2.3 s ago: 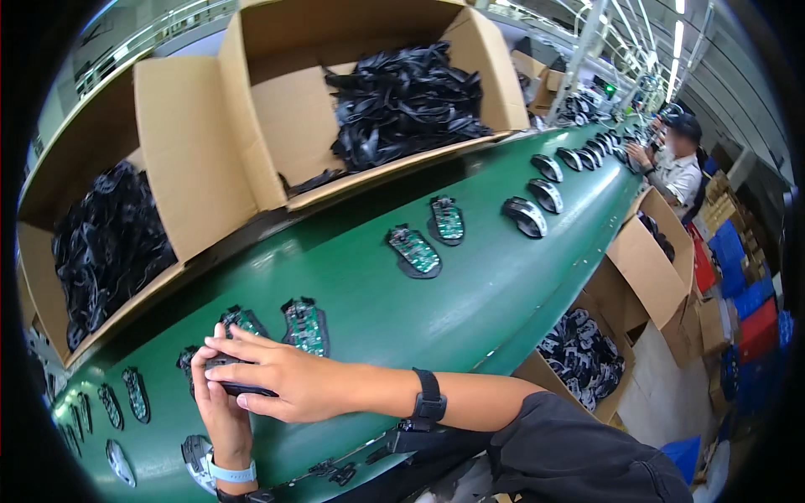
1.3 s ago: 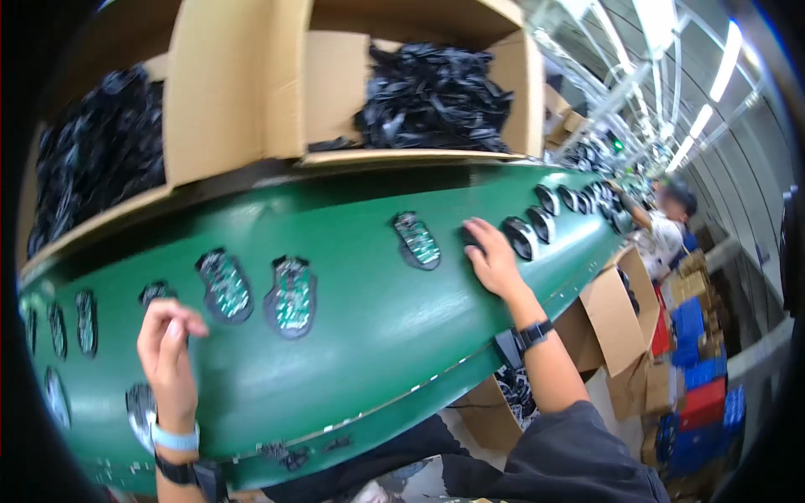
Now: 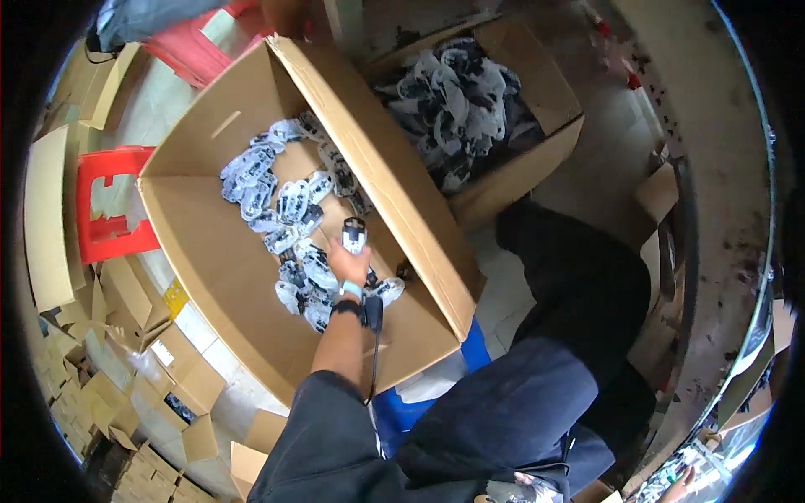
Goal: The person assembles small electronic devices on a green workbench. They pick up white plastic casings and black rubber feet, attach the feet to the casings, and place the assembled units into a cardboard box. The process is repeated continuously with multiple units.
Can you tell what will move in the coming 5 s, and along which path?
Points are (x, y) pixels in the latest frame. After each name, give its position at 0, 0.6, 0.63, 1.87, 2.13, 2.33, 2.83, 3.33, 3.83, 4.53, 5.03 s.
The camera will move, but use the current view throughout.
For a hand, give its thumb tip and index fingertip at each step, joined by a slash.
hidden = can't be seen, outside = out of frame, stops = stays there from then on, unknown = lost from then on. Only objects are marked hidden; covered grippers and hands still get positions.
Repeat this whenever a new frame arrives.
white and black mouse casing: (355, 235) hidden hidden hidden hidden hidden hidden hidden (746, 411) (747, 385) (751, 385)
black plastic side grip: hidden hidden hidden hidden hidden hidden hidden (745, 425) (741, 418) (744, 391) hidden

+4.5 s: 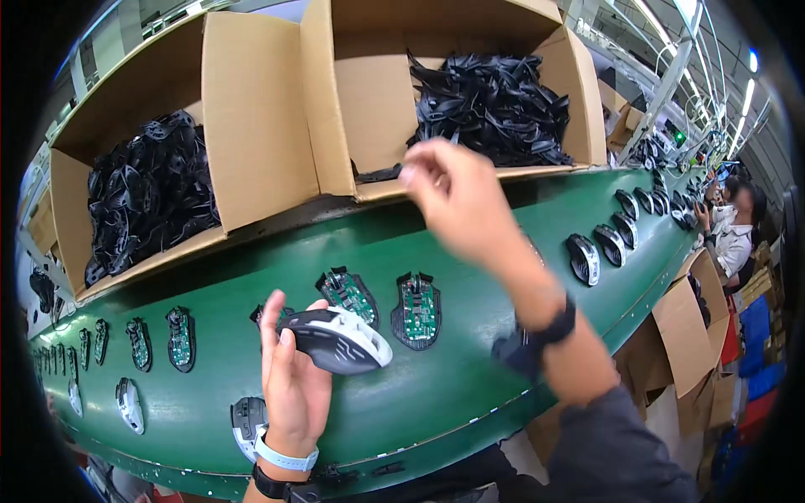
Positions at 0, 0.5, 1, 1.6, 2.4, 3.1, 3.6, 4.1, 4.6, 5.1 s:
white and black mouse casing: (337, 338) (323, 346) (315, 341) (322, 340) (350, 343) (372, 452) (386, 429) (572, 236) (551, 236) hidden
white and black mouse casing: (249, 428) (249, 428) (249, 428) (249, 428) (249, 428) (249, 428) (249, 428) (249, 428) (249, 428) (307, 422)
black plastic side grip: (337, 353) hidden hidden hidden hidden (329, 435) (385, 455) hidden hidden hidden
black plastic side grip: hidden hidden (395, 286) (353, 338) (352, 376) hidden hidden hidden hidden hidden
left hand: (276, 328)/(289, 294) (320, 346)/(313, 296) (292, 343)/(285, 287) (321, 350)/(290, 289) (307, 385)/(313, 323) (311, 385)/(380, 401) (359, 441)/(357, 387) (174, 324)/(190, 315) (255, 343)/(244, 358) (318, 433)/(266, 408)
right hand: (399, 182)/(406, 163) (452, 144)/(460, 122) (405, 310)/(398, 258) (353, 348)/(344, 314) (353, 390)/(353, 291) (389, 497)/(336, 439) (374, 489)/(371, 423) (570, 240)/(570, 220) (544, 243)/(547, 221) (421, 148)/(424, 126)

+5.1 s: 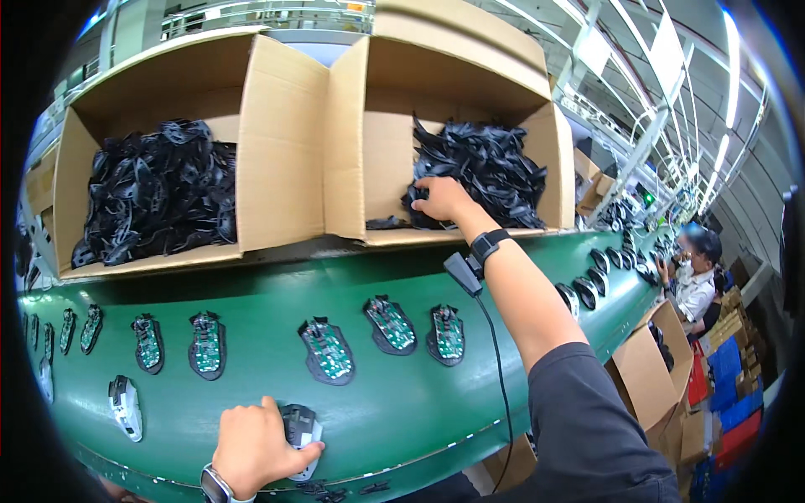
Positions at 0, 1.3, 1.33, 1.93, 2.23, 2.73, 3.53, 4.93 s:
white and black mouse casing: (299, 440) (306, 370) (304, 371) (304, 374) (311, 374) (314, 395) (487, 316) hidden
black plastic side grip: hidden (333, 376) (335, 375) (338, 388) (350, 403) hidden hidden hidden
left hand: (316, 448)/(263, 422) (319, 404)/(295, 343) (318, 404)/(293, 342) (324, 414)/(289, 343) (314, 422)/(269, 360) (269, 432)/(272, 376) (340, 433)/(335, 427) outside
right hand: (415, 205)/(419, 186) (322, 412)/(338, 334) (323, 412)/(341, 332) (325, 425)/(346, 313) (331, 433)/(343, 320) (320, 439)/(325, 355) (472, 321)/(474, 303) (531, 258)/(533, 245)

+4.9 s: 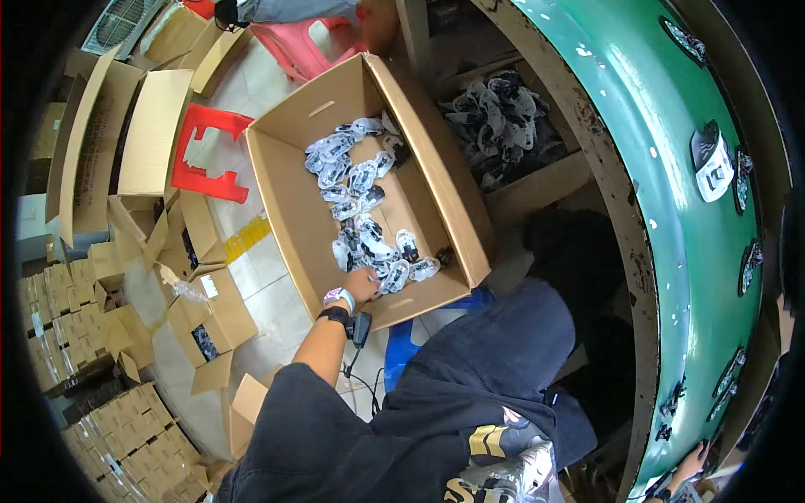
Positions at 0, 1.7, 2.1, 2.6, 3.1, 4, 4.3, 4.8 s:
white and black mouse casing: hidden (690, 452) (687, 473) stops
white and black mouse casing: hidden (344, 214) (767, 348) (754, 316) (749, 328) (746, 354) (737, 349) (754, 344)
black plastic side grip: hidden hidden hidden hidden hidden (756, 375) (749, 354) (751, 349)
left hand: (379, 283)/(375, 280) (336, 219)/(330, 187) unknown

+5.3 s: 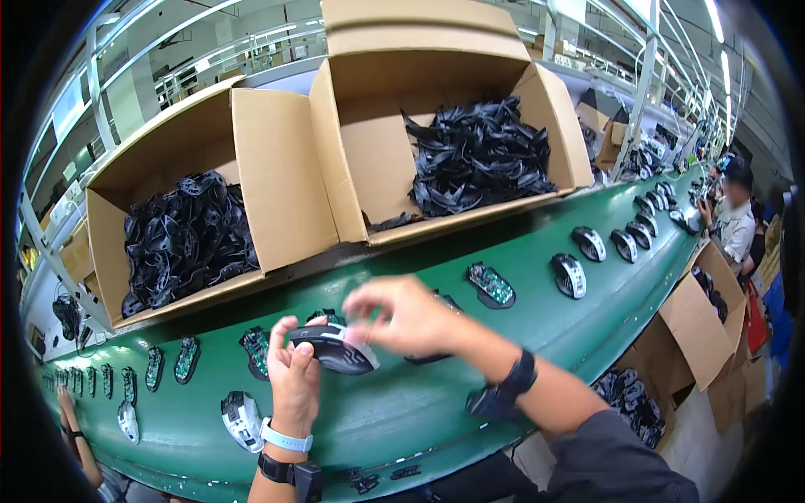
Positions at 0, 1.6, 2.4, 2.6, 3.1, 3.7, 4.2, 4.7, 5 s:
white and black mouse casing: (333, 348) (308, 354) (327, 344) (348, 328) (356, 347) (333, 338) (507, 273) (511, 270) (516, 266)
black plastic side grip: (337, 358) hidden hidden hidden hidden (293, 329) hidden hidden hidden
black plastic side grip: hidden (343, 335) (363, 332) (381, 346) (355, 377) hidden hidden hidden hidden
left hand: (307, 344)/(297, 317) (306, 347)/(297, 321) (309, 362)/(323, 324) (347, 372)/(337, 348) (311, 376)/(319, 336) (328, 374)/(301, 345) (386, 398)/(381, 394) (378, 399)/(373, 397) (305, 375)/(291, 376)
right hand: (349, 336)/(349, 309) (356, 367)/(358, 354) (355, 366)/(350, 358) (351, 375)/(342, 344) (352, 391)/(354, 306) (347, 367)/(349, 298) (506, 285)/(500, 257) (513, 277)/(505, 258) (514, 273)/(508, 254)

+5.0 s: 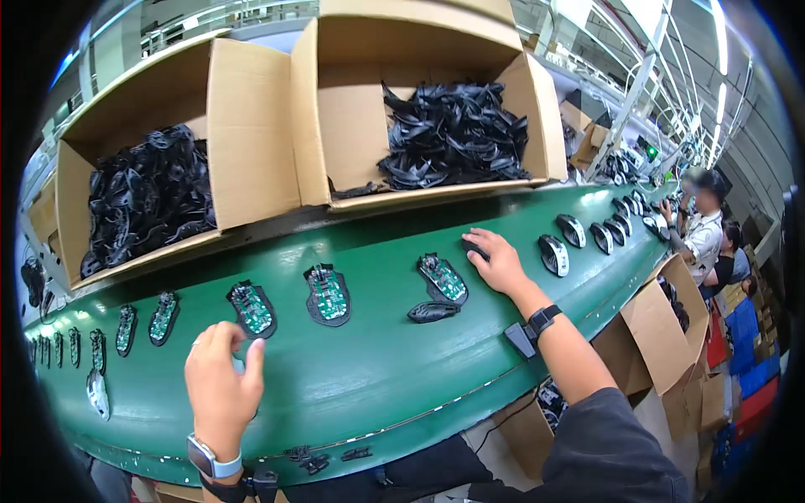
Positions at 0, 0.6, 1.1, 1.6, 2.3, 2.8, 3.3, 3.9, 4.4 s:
white and black mouse casing: (214, 381) (223, 369) (228, 321) (259, 319) (291, 341) (291, 342) (290, 341) (300, 347) (282, 331)
black plastic side grip: (433, 312) (417, 316) (362, 319) stops
black plastic side grip: hidden hidden hidden hidden (320, 346) (319, 358) (317, 354) (313, 385) hidden
left hand: (253, 344)/(238, 345) (237, 393)/(212, 371) (225, 351)/(242, 298) (256, 331)/(272, 307) (291, 347)/(306, 330) (312, 396)/(301, 320) (308, 394)/(294, 321) (269, 389)/(279, 338) (281, 380)/(262, 324)
right hand: (472, 256)/(468, 236) (429, 325)/(429, 310) (411, 174)/(411, 168) (357, 241)/(337, 221) (318, 381)/(300, 357) (313, 384)/(302, 282) (309, 380)/(309, 289) (296, 401)/(293, 306) (294, 377)/(291, 277)

